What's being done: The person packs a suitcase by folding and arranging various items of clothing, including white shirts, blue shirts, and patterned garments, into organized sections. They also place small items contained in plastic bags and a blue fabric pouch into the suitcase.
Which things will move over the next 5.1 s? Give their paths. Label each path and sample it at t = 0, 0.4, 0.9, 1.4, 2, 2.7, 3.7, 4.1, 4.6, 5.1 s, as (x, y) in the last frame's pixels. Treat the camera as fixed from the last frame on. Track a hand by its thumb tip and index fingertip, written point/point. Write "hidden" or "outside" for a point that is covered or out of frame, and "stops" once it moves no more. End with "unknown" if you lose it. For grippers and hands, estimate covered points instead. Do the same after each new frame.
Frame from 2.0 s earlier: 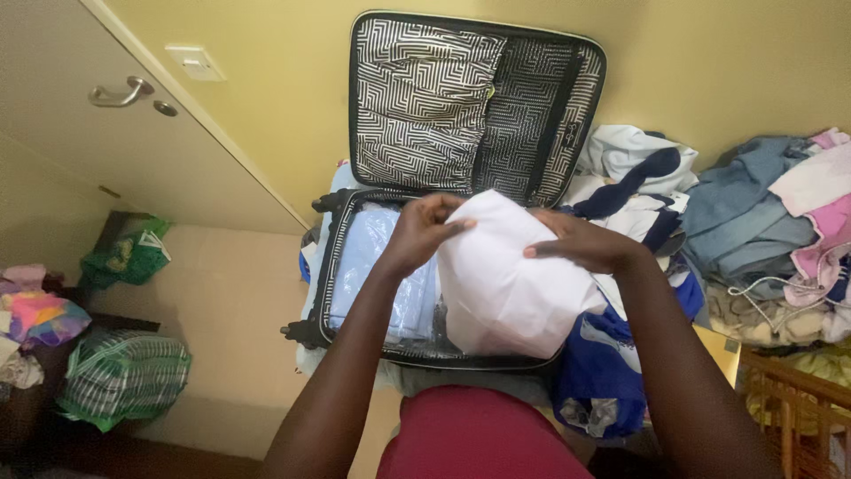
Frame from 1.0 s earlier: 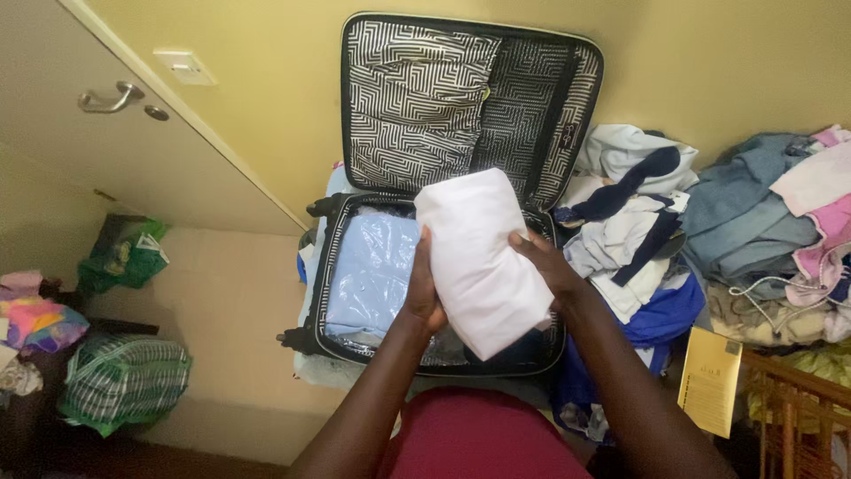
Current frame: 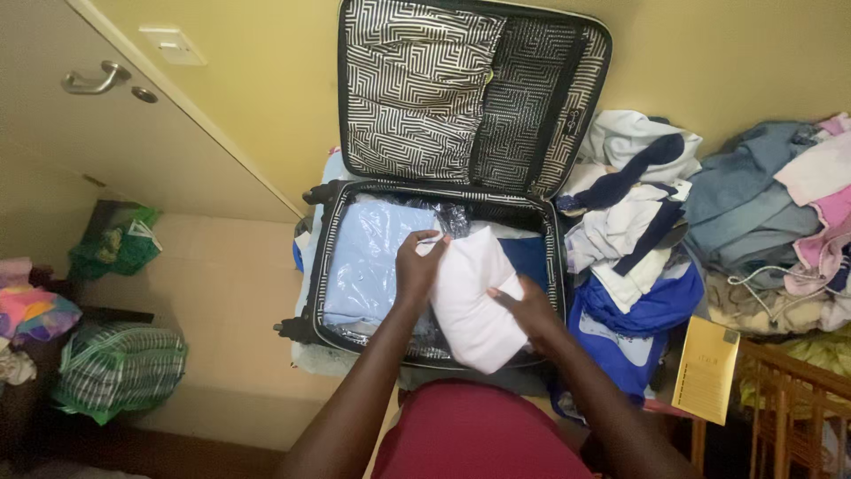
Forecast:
folded white shirt: (476, 299) (511, 258) (506, 323) (501, 319) (504, 313) (551, 310) stops
white and navy garment: (625, 226) (625, 226) (625, 226) (625, 226) (625, 226) (678, 217) (717, 215) (675, 228) (689, 164) (670, 181)
navy sock: (630, 172) (630, 172) (630, 172) (630, 172) (630, 172) (630, 172) (658, 175) (651, 179) (650, 162) (648, 143)
cream towel: (630, 279) (630, 279) (630, 279) (630, 279) (630, 279) (630, 279) (630, 279) (630, 279) (630, 279) (628, 257)
left hand: (447, 241)/(436, 238) (456, 248)/(453, 239) (470, 270)/(469, 264) (484, 339)/(484, 329) (490, 338)/(482, 331) (611, 272)/(612, 266) (595, 278)/(593, 267) (602, 294)/(598, 277) (605, 294)/(598, 277) (611, 286)/(607, 257)
right hand: (487, 290)/(499, 278) (527, 258)/(545, 229) (503, 316)/(483, 289) (515, 335)/(518, 321) (515, 338)/(511, 326) (609, 258)/(614, 194) (689, 220)/(688, 201) (646, 232)/(665, 205) (677, 136)/(688, 132) (642, 255)/(649, 260)

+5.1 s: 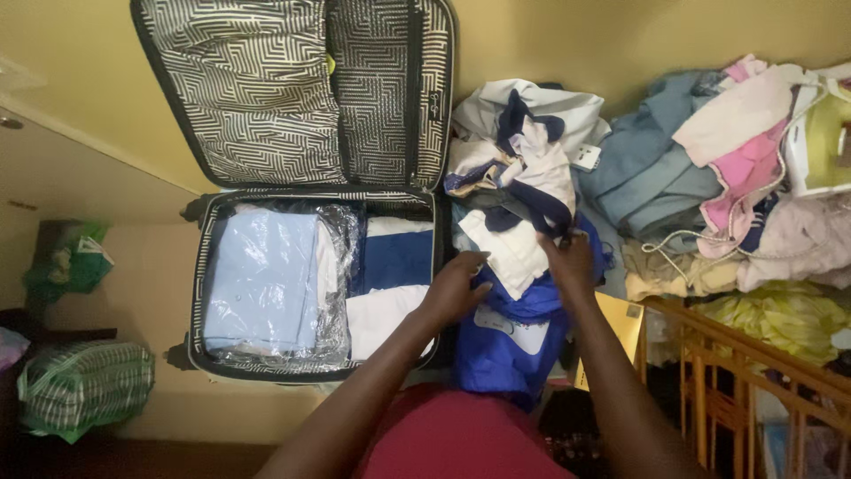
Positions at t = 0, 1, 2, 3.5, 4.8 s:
cream towel: (508, 253) (459, 262) (412, 288) (404, 320) (284, 300)
left hand: (490, 286)/(487, 254) (445, 250)/(447, 243) (372, 249)/(417, 243) (334, 336)/(337, 305) (259, 316)/(247, 278)
right hand: (543, 242)/(552, 246) (498, 258)/(497, 250) (442, 322)/(430, 270) (469, 265)/(469, 251) (324, 275)/(337, 250)

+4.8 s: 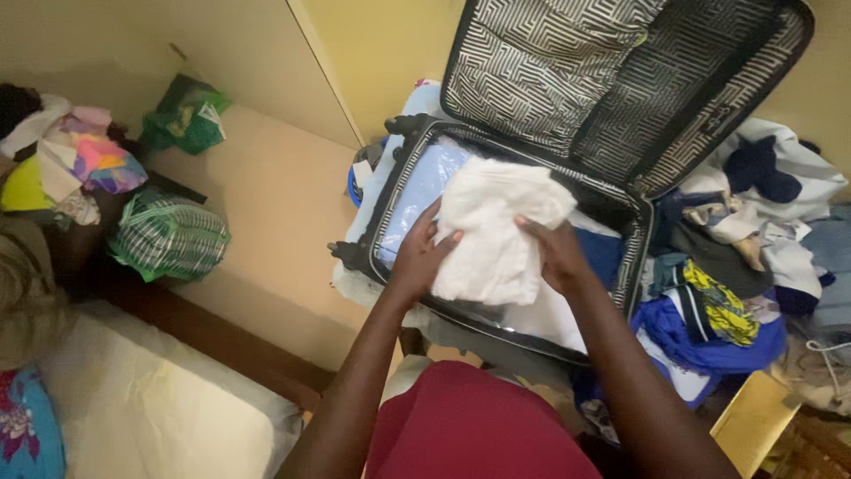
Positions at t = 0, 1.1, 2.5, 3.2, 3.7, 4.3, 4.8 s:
cream towel: (496, 232) (471, 247) (476, 255) (511, 276) (532, 279) (546, 316) (492, 309)
clear plastic bag: hidden hidden (400, 74) (432, 137) (441, 170) (470, 183) (535, 191)
left hand: (461, 236)/(445, 199) (398, 112)/(394, 116) (363, 30)/(372, 22) (532, 220)/(541, 197) (459, 211)/(442, 172) (451, 183)/(438, 179) (478, 208)/(478, 212)
right hand: (516, 224)/(521, 207) (487, 232)/(508, 225) (490, 252)/(502, 239) (522, 285)/(524, 259) (546, 291)/(556, 258) (568, 322)/(562, 282) (505, 307)/(495, 274)

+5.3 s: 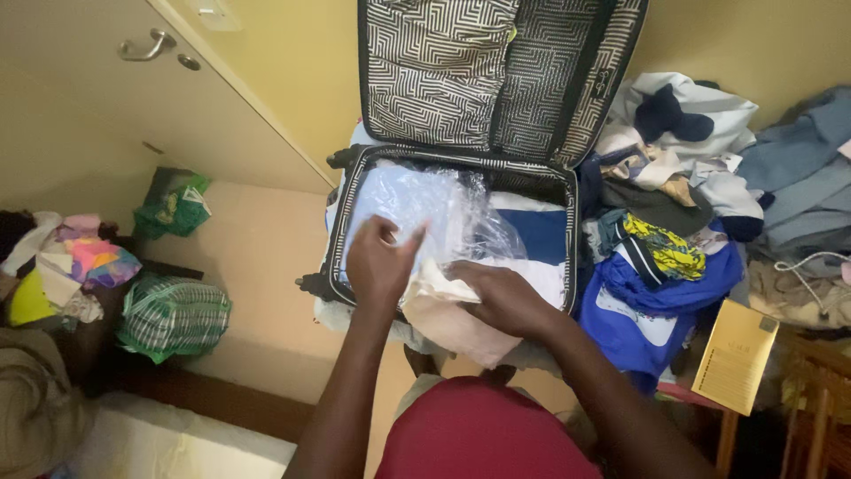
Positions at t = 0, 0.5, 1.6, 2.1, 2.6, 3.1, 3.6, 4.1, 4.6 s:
cream towel: (460, 313) (500, 289) (464, 246) (483, 214) (466, 179) (417, 205) (418, 198) (416, 208) (421, 228)
clear plastic bag: (449, 224) (424, 213) (497, 168) (485, 185) (447, 186) (423, 213) (421, 214) (414, 211) (416, 229)
left hand: (426, 229)/(396, 234) (397, 231)/(398, 227) (447, 256)/(461, 205) (412, 241)/(414, 227) (424, 249)/(427, 262) (420, 287)/(414, 285) (420, 293)/(406, 299) (445, 292)/(438, 289) (399, 253)/(386, 257)
right hand: (460, 308)/(448, 271) (522, 281)/(512, 267) (490, 229)/(489, 211) (517, 200)/(505, 188) (489, 197)/(488, 185) (438, 215)/(438, 214) (495, 195)/(507, 175) (459, 244)/(459, 235) (454, 254)/(447, 252)

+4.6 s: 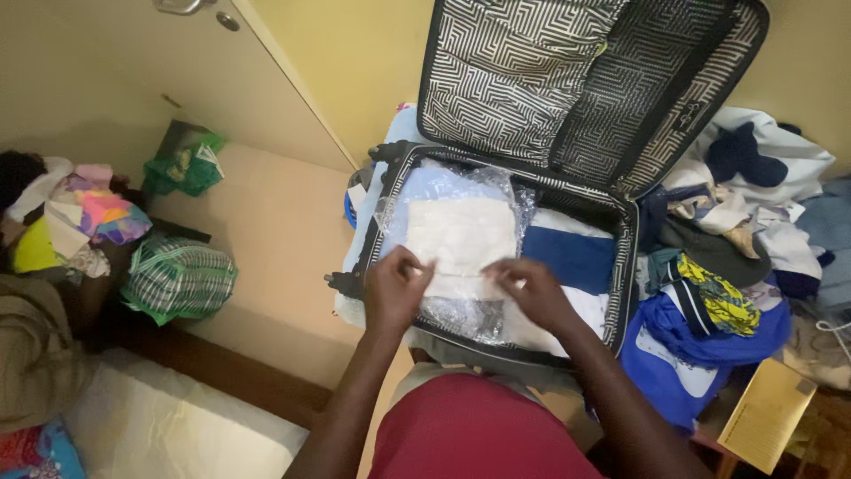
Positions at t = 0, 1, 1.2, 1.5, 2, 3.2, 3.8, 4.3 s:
cream towel: (460, 246) (463, 221) (460, 223) (465, 221) (478, 220) (464, 228) (449, 217) (444, 219)
clear plastic bag: (455, 246) (464, 232) (460, 232) (465, 230) (474, 225) (464, 231) (450, 221) (444, 223)
left hand: (435, 270)/(420, 272) (416, 282)/(417, 262) (439, 281)/(433, 258) (433, 289)/(432, 236) (455, 209)/(440, 191) (429, 222)/(426, 223) (418, 247)/(417, 243) (399, 246)/(371, 227)
right hand: (492, 280)/(483, 274) (471, 289)/(467, 266) (446, 315)/(449, 271) (489, 272)/(475, 247) (462, 284)/(472, 241) (500, 234)/(496, 238) (479, 236)/(474, 241) (480, 240)/(505, 239)

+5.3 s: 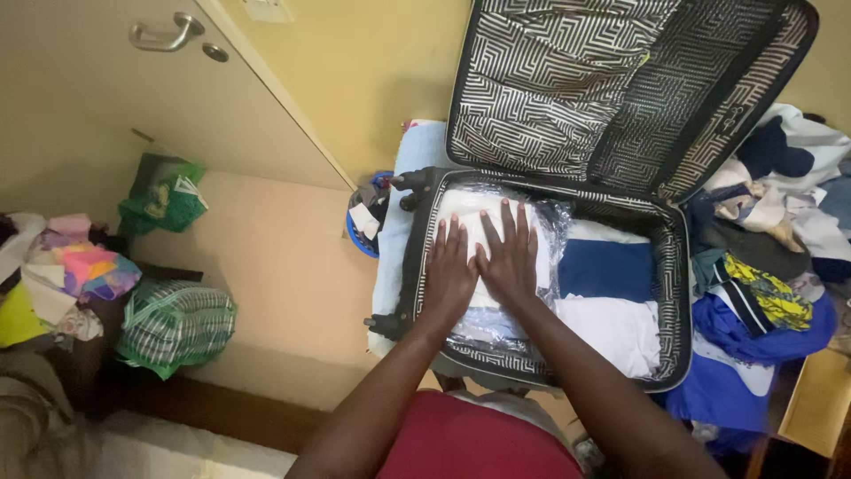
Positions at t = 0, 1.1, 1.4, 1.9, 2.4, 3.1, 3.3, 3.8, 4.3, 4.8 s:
left hand: (475, 258)/(461, 226) (476, 250)/(463, 220) (474, 249)/(463, 219) (471, 247)/(461, 215) (488, 274)/(480, 238) (499, 295)/(477, 236) (495, 291)/(474, 235) (496, 283)/(472, 233) (643, 275)/(641, 256) (746, 281)/(743, 268)
right hand: (475, 246)/(483, 212) (477, 249)/(500, 213) (478, 248)/(499, 211) (533, 259)/(560, 243) (510, 265)/(543, 246) (486, 331)/(522, 265) (481, 323)/(521, 264) (514, 319)/(540, 271) (712, 279)/(711, 275) (788, 231)/(795, 211)

